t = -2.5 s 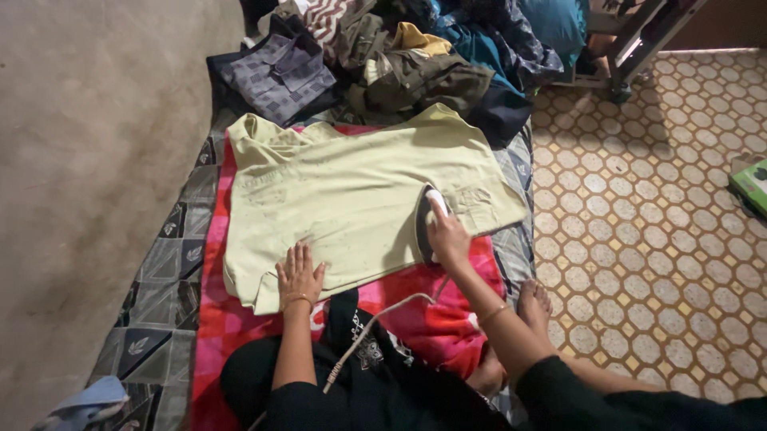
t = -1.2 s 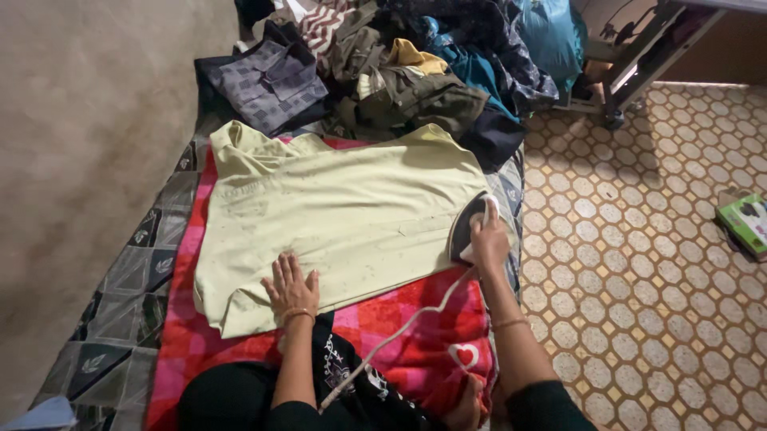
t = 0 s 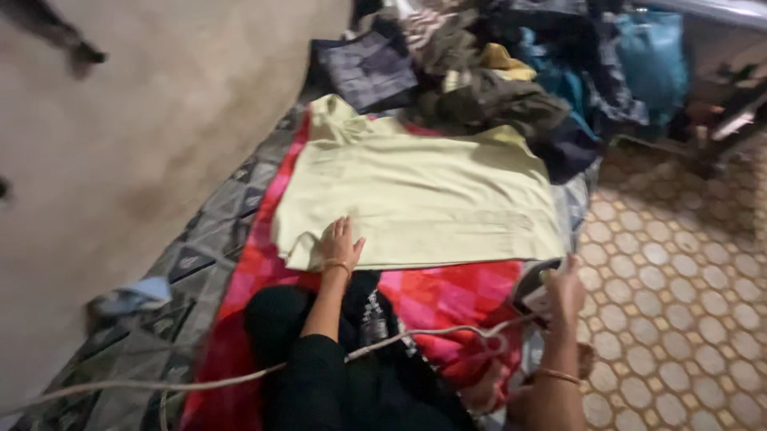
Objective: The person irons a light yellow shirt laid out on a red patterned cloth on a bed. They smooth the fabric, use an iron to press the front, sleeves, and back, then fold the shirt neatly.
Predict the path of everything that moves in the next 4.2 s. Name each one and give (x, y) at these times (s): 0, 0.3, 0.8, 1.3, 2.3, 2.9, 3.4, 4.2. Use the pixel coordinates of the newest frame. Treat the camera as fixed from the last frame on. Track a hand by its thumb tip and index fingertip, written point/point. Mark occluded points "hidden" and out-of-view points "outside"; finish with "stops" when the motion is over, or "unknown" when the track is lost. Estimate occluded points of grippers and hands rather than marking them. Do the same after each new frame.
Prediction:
black and white clothes iron: (539, 291) (487, 232) (350, 242) (314, 249) (323, 274) (320, 214) (214, 208) (211, 243)
left hand: (361, 238)/(344, 215) (304, 240)/(289, 236) (281, 245)/(280, 249) (272, 238)/(269, 236) (284, 236)/(274, 232) (352, 232)/(339, 220) (258, 229)/(231, 222) (243, 257)/(234, 261)
right hand: (549, 269)/(571, 252) (487, 224)/(511, 195) (368, 237)/(353, 223) (328, 250)/(312, 237) (338, 271)/(321, 256) (343, 245)/(357, 217) (376, 253)/(391, 224) (425, 254)/(431, 244)

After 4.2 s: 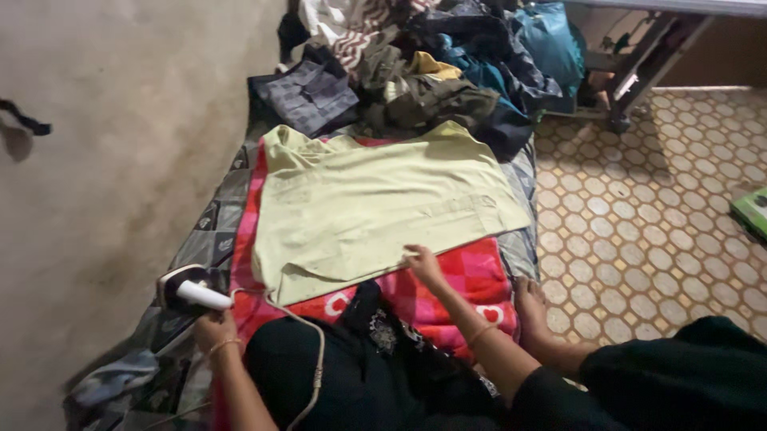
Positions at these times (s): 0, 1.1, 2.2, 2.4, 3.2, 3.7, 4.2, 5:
light yellow shirt: (381, 208) (381, 208) (382, 209) (385, 217) (370, 226) (366, 236) (373, 238) (380, 236)
left hand: (229, 299)/(219, 306) (324, 276)/(326, 256) (309, 285)/(309, 279) (319, 293)/(317, 276) (356, 255)/(334, 240) (310, 211)/(295, 193) (278, 189)/(265, 195) (286, 265)/(278, 255)
right hand: (407, 251)/(410, 240) (501, 204)/(499, 213) (499, 235)/(499, 239) (516, 227)/(538, 225) (484, 209)/(495, 204) (456, 150)/(460, 139) (452, 140)/(448, 133) (501, 199)/(492, 197)

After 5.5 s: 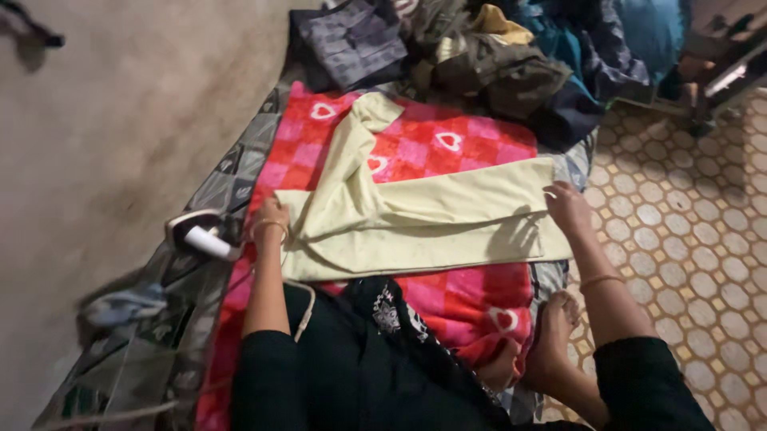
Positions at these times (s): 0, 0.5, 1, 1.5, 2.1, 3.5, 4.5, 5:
light yellow shirt: (407, 219) (408, 217) (396, 206) (413, 215) (405, 205) (401, 199) (410, 215) (410, 217)
left hand: (285, 203)/(277, 203) (297, 196)/(285, 181) (297, 193)/(274, 169) (346, 193)/(337, 194) (348, 150)/(344, 150) (376, 215)/(380, 207) (364, 198)/(358, 200) (346, 186)/(338, 188)
right hand: (546, 193)/(544, 186) (546, 163)/(560, 169) (529, 162)/(556, 151) (483, 181)/(504, 166) (441, 170)/(447, 164) (483, 113)/(477, 107) (534, 179)/(529, 183) (528, 190)/(539, 186)

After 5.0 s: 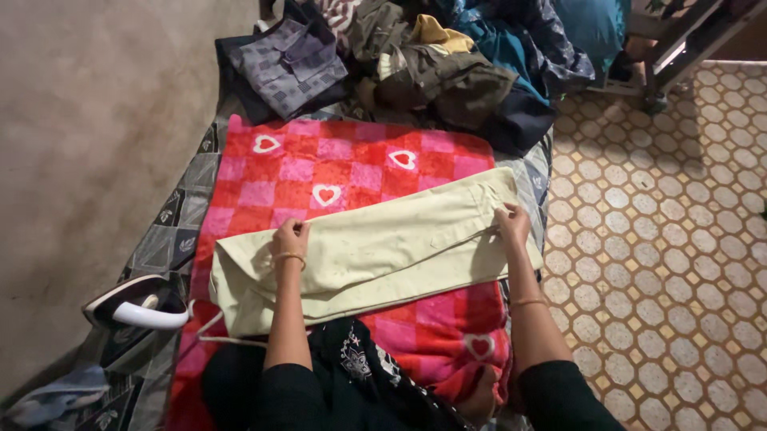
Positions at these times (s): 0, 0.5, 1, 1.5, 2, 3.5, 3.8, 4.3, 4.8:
black and white clothes iron: (137, 306) (137, 306) (137, 306) (137, 306) (142, 292) (292, 275) (289, 268) (309, 257) (321, 266)
left hand: (309, 225)/(301, 228) (346, 233)/(343, 218) (325, 245)/(299, 228) (225, 256)/(202, 260) (162, 278)/(148, 286) (267, 261)/(265, 264) (262, 268)/(263, 269) (263, 267)/(261, 267) (264, 248)/(247, 235)
right hand: (495, 206)/(506, 200) (437, 223)/(439, 212) (436, 214)/(447, 190) (464, 197)/(469, 188) (459, 215)/(463, 205) (286, 278)/(285, 248) (278, 270)/(275, 243) (295, 256)/(290, 233) (312, 263)/(310, 235)

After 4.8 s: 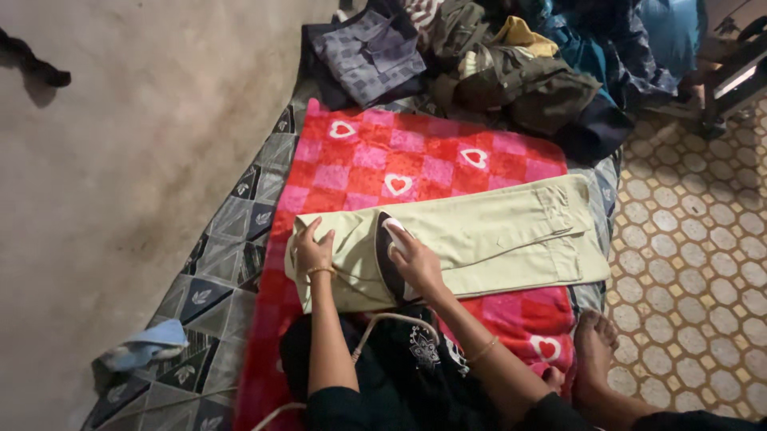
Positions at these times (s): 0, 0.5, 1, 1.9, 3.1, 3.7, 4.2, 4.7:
black and white clothes iron: (398, 255) (403, 254) (410, 262) (410, 262) (392, 256) (437, 226) (471, 219) (498, 225)
left hand: (332, 233)/(318, 219) (321, 241)/(297, 222) (319, 241)/(294, 222) (303, 222)/(294, 228) (353, 240)/(337, 217) (351, 236)/(334, 218) (352, 236)/(335, 217) (412, 246)/(399, 224)
right hand: (392, 251)/(392, 223) (395, 250)/(395, 222) (427, 234)/(433, 208) (582, 158)/(591, 162) (386, 246)/(387, 221) (439, 211)/(442, 190) (472, 204)/(477, 183) (502, 209)/(508, 189)

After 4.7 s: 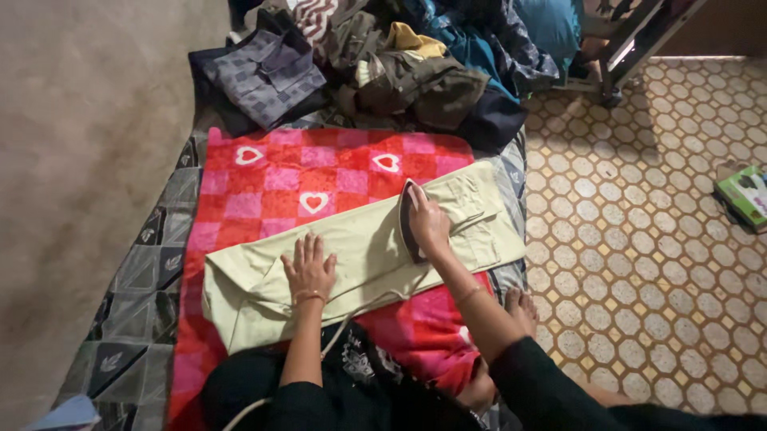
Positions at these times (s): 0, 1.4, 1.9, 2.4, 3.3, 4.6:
black and white clothes iron: (416, 220) (497, 227) (502, 226) (231, 230) (70, 330) (80, 334)
light yellow shirt: (369, 254) (369, 254) (369, 254) (369, 254) (369, 254) (339, 263)
left hand: (334, 256)/(318, 236) (340, 253)/(317, 229) (424, 241)/(418, 234) (271, 266)/(238, 260) (132, 304)/(89, 321) (347, 234)/(357, 230)
right hand: (414, 206)/(416, 185) (514, 207)/(528, 192) (483, 232)/(515, 214) (313, 292)/(319, 245) (411, 239)/(421, 211) (418, 200)/(421, 197)

